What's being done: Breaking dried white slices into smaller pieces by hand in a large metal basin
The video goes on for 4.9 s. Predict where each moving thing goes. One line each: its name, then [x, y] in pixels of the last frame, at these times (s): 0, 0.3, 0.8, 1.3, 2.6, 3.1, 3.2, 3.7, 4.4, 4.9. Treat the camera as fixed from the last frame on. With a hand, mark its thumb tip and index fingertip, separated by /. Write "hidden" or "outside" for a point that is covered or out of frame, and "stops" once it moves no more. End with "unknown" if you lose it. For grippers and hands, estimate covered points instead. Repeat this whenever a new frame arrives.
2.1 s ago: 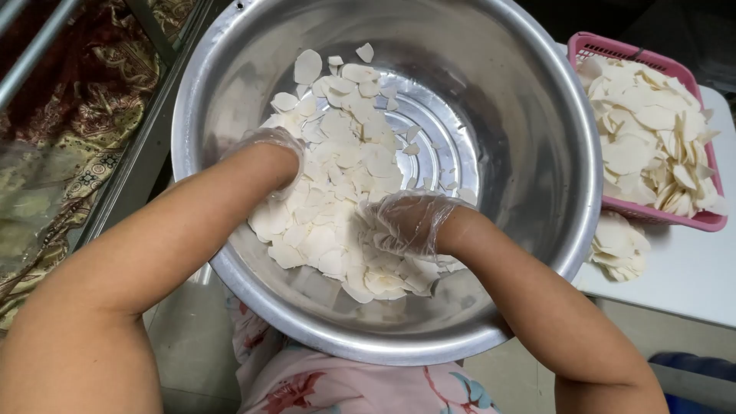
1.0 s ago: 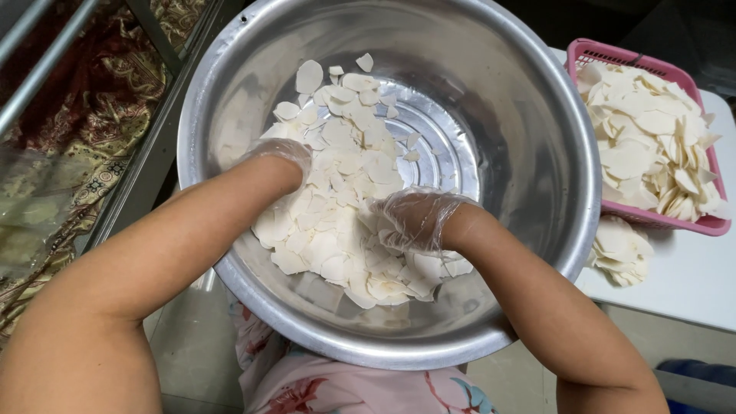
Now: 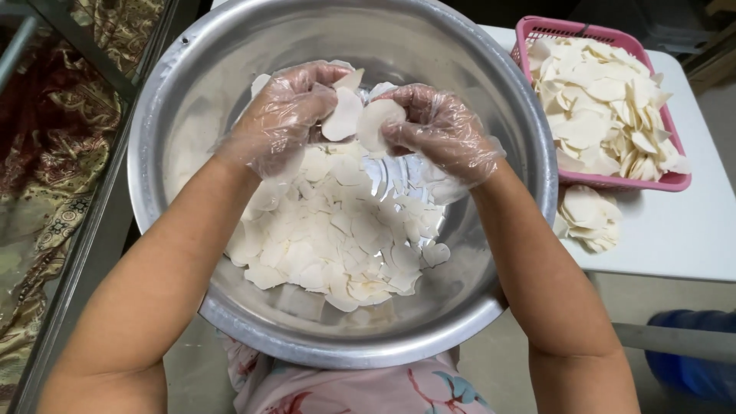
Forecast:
bunch of dried white slices: [361, 117] [358, 118] [359, 114] [348, 132] [379, 114] [389, 98] [387, 97] [565, 65] hidden hidden
left hand: [330, 102]/[349, 76] [323, 114]/[341, 82] [323, 99]/[323, 83] [352, 105]/[343, 113] [340, 105]/[357, 108] [340, 109]/[340, 92] [339, 109]/[344, 92] [339, 99]/[343, 83] [356, 106]/[353, 92] [164, 36]/outside
right hand: [387, 133]/[379, 108] [396, 121]/[388, 109] [392, 124]/[391, 114] [357, 143]/[358, 135] [397, 106]/[388, 114] [405, 92]/[388, 96] [407, 95]/[397, 102] [587, 71]/[582, 72] [607, 88]/[631, 64] [365, 187]/[358, 165]

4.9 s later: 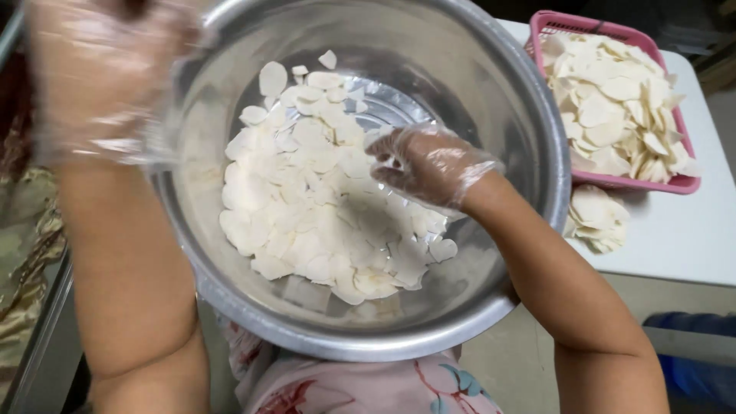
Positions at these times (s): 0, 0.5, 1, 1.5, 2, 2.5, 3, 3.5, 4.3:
bunch of dried white slices: hidden hidden hidden [364, 218] [381, 124] [389, 98] [399, 103] [400, 95] [401, 108]
left hand: [189, 11]/outside [132, 139]/[137, 120] [160, 44]/[170, 8] [354, 104]/[381, 92] [361, 128]/[370, 119] [346, 79]/[341, 80] [392, 94]/[389, 102] [387, 108]/[385, 84] [392, 123]/[400, 82]
right hand: [381, 177]/[374, 155] [361, 223]/[355, 197] [369, 230]/[355, 209] [376, 209]/[364, 211] [397, 119]/[390, 100] [413, 98]/[405, 77] [410, 104]/[406, 96] [423, 89]/[409, 78] [421, 78]/[384, 97]

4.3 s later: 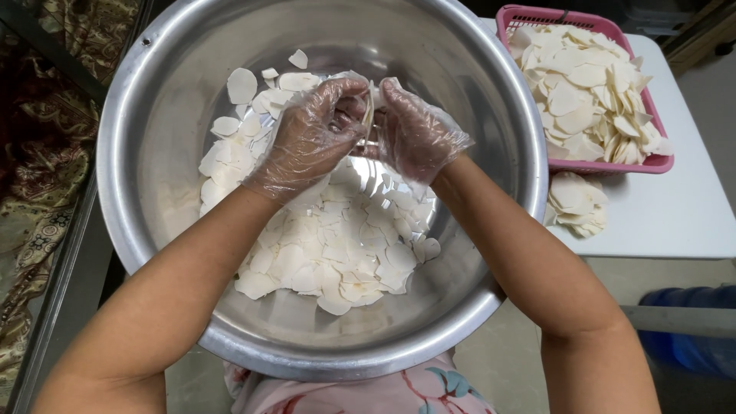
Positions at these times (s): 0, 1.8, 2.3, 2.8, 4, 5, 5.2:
bunch of dried white slices: [369, 113] [506, 60] hidden hidden hidden hidden hidden
right hand: [385, 81]/[352, 103] [535, 28]/[522, 20] [692, 45]/[671, 58] [617, 66]/[625, 50] [368, 198]/[356, 173] [358, 133]/[356, 120] [350, 144]/[340, 122]

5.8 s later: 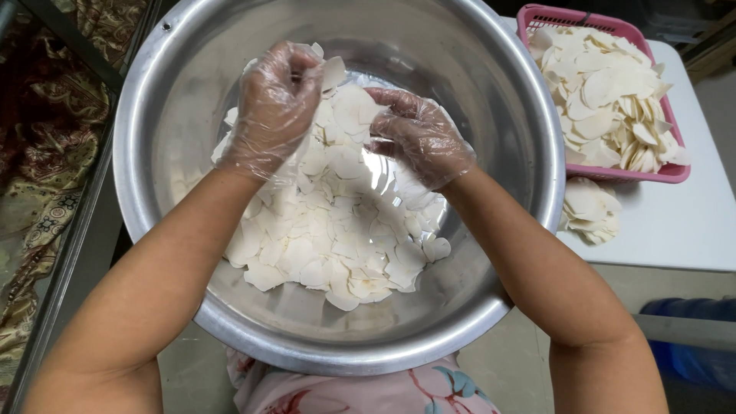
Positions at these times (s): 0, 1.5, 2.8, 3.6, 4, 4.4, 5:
bunch of dried white slices: [347, 98] [353, 113] [346, 113] [337, 117] [332, 114] [337, 118] [343, 118]
small white slice scraps: hidden hidden [379, 114] [374, 112] [398, 103] [404, 97] [401, 97]
left hand: [316, 73]/[317, 76] [349, 111]/[340, 107] [328, 117]/[334, 84] [334, 92]/[352, 97] [315, 94]/[332, 94] [328, 103]/[346, 91] [330, 130]/[356, 96]
right hand: [378, 127]/[366, 96] [376, 117]/[382, 108] [380, 128]/[377, 89] [366, 130]/[361, 98] [381, 120]/[380, 84] [402, 108]/[396, 79] [395, 109]/[390, 85]

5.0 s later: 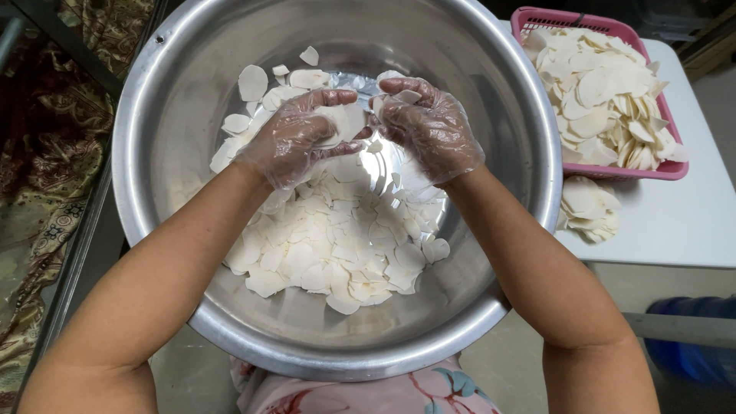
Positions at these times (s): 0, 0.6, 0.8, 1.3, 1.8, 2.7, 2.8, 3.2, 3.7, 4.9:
bunch of dried white slices: [340, 122] [337, 124] [340, 127] [343, 117] [342, 111] [319, 82] [322, 83] [336, 92] [370, 124] hidden
small white slice scraps: [397, 100] [388, 117] [391, 115] [396, 110] [401, 105] hidden hidden hidden hidden hidden
left hand: [327, 134]/[353, 99] [356, 130]/[358, 121] [349, 121]/[354, 114] [325, 114]/[350, 89] [329, 113]/[343, 88] [324, 84]/[320, 61] [323, 84]/[320, 61] [337, 98]/[336, 74] [380, 136]/[379, 87] [323, 86]/[323, 33]
right hand: [390, 111]/[385, 88] [358, 128]/[364, 114] [365, 117]/[369, 110] [395, 98]/[391, 85] [415, 73]/[387, 83] [689, 108]/[712, 85] [665, 155]/[683, 136] [564, 186]/[558, 170] [438, 143]/[439, 95] [594, 74]/[618, 51]

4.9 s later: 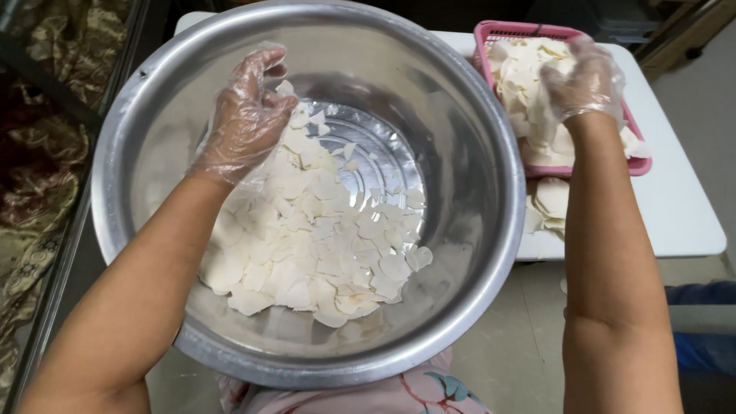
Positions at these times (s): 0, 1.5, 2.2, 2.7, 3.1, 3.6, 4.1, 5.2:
bunch of dried white slices: hidden hidden hidden [273, 200] [320, 115] [339, 115] [341, 126] [340, 131]
left hand: [288, 102]/[282, 53] [255, 97]/[260, 70] [267, 108]/[277, 83] [263, 108]/[275, 89] [302, 127]/[296, 131] [310, 126]/[312, 122] [306, 146]/[325, 126] [313, 139]/[323, 142]
right hand: [547, 74]/[567, 52] [231, 240]/[202, 208] [242, 222]/[234, 226] [285, 205]/[275, 191] [330, 125]/[324, 111] [353, 98]/[323, 97] [366, 122]/[332, 95] [354, 147]/[316, 107]

